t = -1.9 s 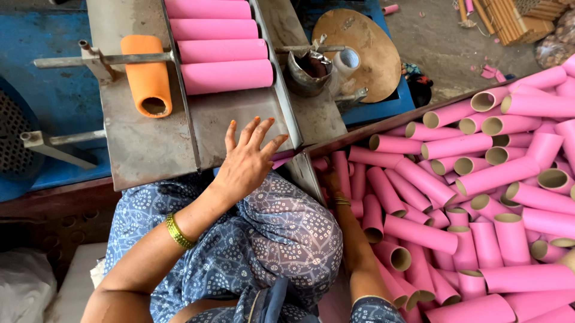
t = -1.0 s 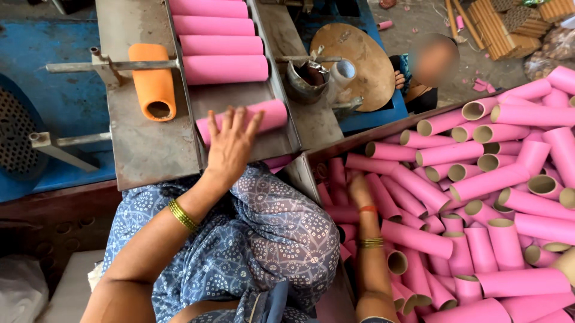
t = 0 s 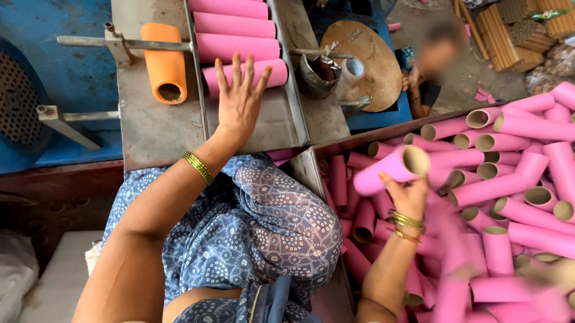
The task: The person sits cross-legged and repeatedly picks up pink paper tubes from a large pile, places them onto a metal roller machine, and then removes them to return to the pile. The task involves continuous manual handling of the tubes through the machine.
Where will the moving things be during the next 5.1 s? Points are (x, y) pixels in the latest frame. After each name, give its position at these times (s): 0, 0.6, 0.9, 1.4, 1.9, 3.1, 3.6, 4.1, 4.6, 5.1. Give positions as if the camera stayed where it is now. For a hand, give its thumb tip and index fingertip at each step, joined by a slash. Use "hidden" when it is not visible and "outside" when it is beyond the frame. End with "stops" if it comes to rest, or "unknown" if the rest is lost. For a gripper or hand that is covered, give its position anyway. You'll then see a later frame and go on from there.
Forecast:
pink paper tube: (244, 77) (241, 49) (241, 49) (241, 49) (241, 49) hidden hidden hidden hidden hidden
pink paper tube: (391, 170) (300, 120) (273, 87) (245, 68) (245, 68) (245, 68) hidden hidden hidden hidden
pink paper tube: hidden hidden hidden hidden (275, 133) (247, 66) (247, 66) (247, 66) (247, 66) hidden
pink paper tube: hidden hidden hidden hidden hidden (309, 152) (245, 80) (243, 85) stops
pink paper tube: hidden hidden hidden hidden hidden hidden hidden (377, 228) (320, 177) (240, 74)
left hand: (248, 96)/(268, 66) (273, 135)/(297, 108) (240, 118)/(258, 89) (281, 159)/(299, 124) (281, 140)/(312, 110) (311, 162)/(346, 133) (257, 130)/(279, 108) (273, 154)/(294, 128) (309, 169)/(339, 158) (234, 117)/(249, 85)
right hand: (382, 176)/(400, 160) (348, 182)/(364, 163) (328, 194)/(336, 179) (350, 180)/(362, 168) (359, 158)/(371, 137) (385, 192)/(401, 175) (363, 234)/(375, 211) (374, 236)/(385, 213) (362, 204)/(367, 179) (325, 215)/(327, 199)

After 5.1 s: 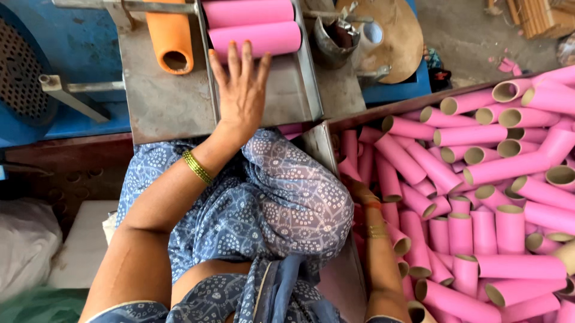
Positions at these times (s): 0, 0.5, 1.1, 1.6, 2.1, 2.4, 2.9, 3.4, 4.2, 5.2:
pink paper tube: (254, 40) (260, 26) (260, 26) (260, 26) (260, 26) (260, 26) hidden hidden hidden hidden
pink paper tube: hidden hidden (360, 132) (285, 57) (239, 36) stops
pink paper tube: hidden hidden hidden hidden hidden (396, 154) (226, 96) (218, 17) stops
pink paper tube: hidden hidden hidden hidden hidden hidden hidden hidden (386, 154) (260, 13)
left hand: (248, 89)/(264, 55) (275, 120)/(289, 91) (326, 157)/(357, 121) (269, 99)/(289, 68) (290, 132)/(308, 114) (317, 161)/(342, 123) (273, 102)/(299, 73) (272, 109)/(292, 89) (341, 180)/(381, 135) (354, 169)/(399, 144)
right hand: (338, 193)/(340, 177) (339, 169)/(355, 150) (375, 163)/(393, 134) (344, 181)/(349, 173) (347, 168)/(350, 159) (407, 162)/(423, 170) (360, 168)/(373, 148) (362, 204)/(369, 191) (402, 186)/(415, 178) (415, 194)/(418, 188)

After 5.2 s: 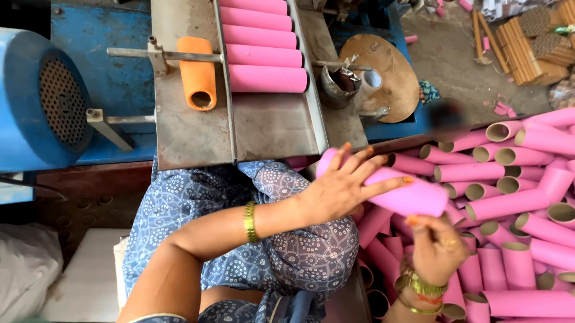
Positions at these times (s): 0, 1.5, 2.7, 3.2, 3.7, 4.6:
pink paper tube: (382, 184) (269, 68) stops
pink paper tube: hidden (311, 148) (269, 106) (266, 69) stops
pink paper tube: hidden hidden hidden hidden (405, 175) (287, 69)
left hand: (358, 192)/(398, 169) (303, 151)/(323, 136) (269, 118)/(287, 94) (312, 162)/(334, 135) (344, 187)/(379, 151) (271, 148)/(282, 121)
right hand: (417, 217)/(420, 211) (401, 199)/(407, 187) (361, 207)/(384, 191) (352, 210)/(364, 197) (390, 192)/(392, 168) (396, 174)/(407, 172)

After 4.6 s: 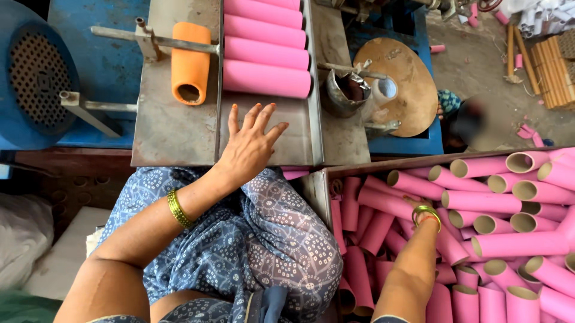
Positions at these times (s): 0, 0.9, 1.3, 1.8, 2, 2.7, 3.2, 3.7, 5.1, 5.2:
pink paper tube: (394, 191) (393, 205) (365, 213) (335, 166) (268, 104) (289, 55) (289, 55) (289, 55) (289, 55) hidden
pink paper tube: (386, 204) (383, 221) (355, 240) (363, 219) (337, 210) (286, 101) (295, 70) stops
pink paper tube: hidden hidden hidden hidden hidden hidden (404, 211) (297, 109) (307, 74) (307, 74)
pink paper tube: hidden hidden hidden hidden hidden hidden hidden (433, 187) (312, 93) (312, 93)
pink paper tube: hidden hidden hidden hidden hidden hidden hidden hidden (390, 208) (424, 204)
left hand: (271, 150)/(286, 123) (273, 169)/(289, 144) (297, 190)/(322, 157) (321, 179)/(358, 149) (278, 118)/(299, 86) (274, 120)/(298, 92) (349, 228)/(382, 172) (268, 126)/(295, 104) (303, 159)/(340, 141) (319, 172)/(366, 168)
right hand: (405, 193)/(418, 192) (401, 215)/(407, 220) (378, 231)/(391, 231) (386, 220)/(405, 216) (366, 212)/(380, 207) (333, 223)/(343, 202) (406, 215)/(450, 200) (396, 179)/(409, 166) (384, 206)/(404, 193) (406, 214)/(432, 194)

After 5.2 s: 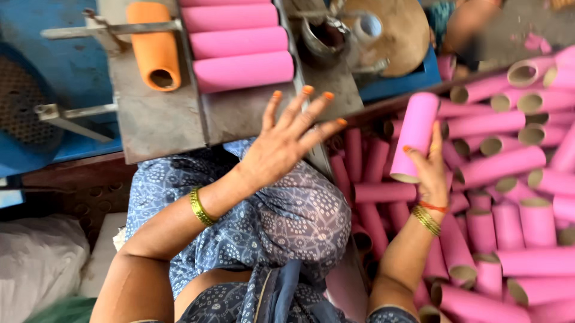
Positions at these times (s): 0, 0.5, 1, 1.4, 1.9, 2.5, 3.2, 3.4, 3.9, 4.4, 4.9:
pink paper tube: (415, 136) (258, 100) (254, 59) (265, 55) (265, 55) (265, 55) (265, 55) hidden hidden hidden hidden
pink paper tube: hidden hidden hidden (389, 144) (240, 96) (262, 63) (262, 63) hidden hidden hidden hidden
pink paper tube: hidden hidden hidden hidden hidden (406, 190) (392, 125) (309, 95) hidden hidden hidden
left hand: (294, 134)/(339, 117) (242, 119)/(257, 90) (238, 118)/(243, 86) (313, 159)/(333, 108) (231, 110)/(249, 80) (289, 147)/(297, 95) (293, 135)/(316, 98) (232, 120)/(242, 87) (281, 117)/(291, 97) (316, 121)/(321, 115) (316, 122)/(328, 117)
right hand: (402, 151)/(425, 123) (373, 162)/(382, 139) (354, 172)/(357, 173) (416, 161)/(404, 143) (380, 174)/(392, 165) (395, 159)/(404, 148) (390, 166)/(418, 141) (507, 217)/(527, 222) outside (544, 309)/(553, 315) (475, 221)/(512, 222)

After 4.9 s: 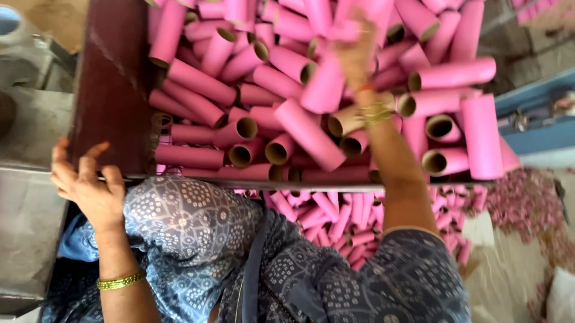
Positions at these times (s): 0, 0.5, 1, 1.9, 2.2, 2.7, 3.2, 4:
pink paper tube: hidden hidden hidden hidden (198, 104) (74, 198) outside outside
left hand: (109, 169)/(109, 150) (112, 174)/(115, 153) (88, 181)/(90, 164) (113, 177)/(113, 157) (116, 172)/(113, 155) (129, 207)/(114, 188) outside (68, 284)/(37, 266)
right hand: (321, 49)/(340, 17) (509, 40)/(538, 28) (483, 97)/(481, 92) (273, 34)/(283, 21) (210, 113)/(211, 94) (181, 172)/(142, 133) (171, 91)/(154, 77) (226, 27)/(214, 23)

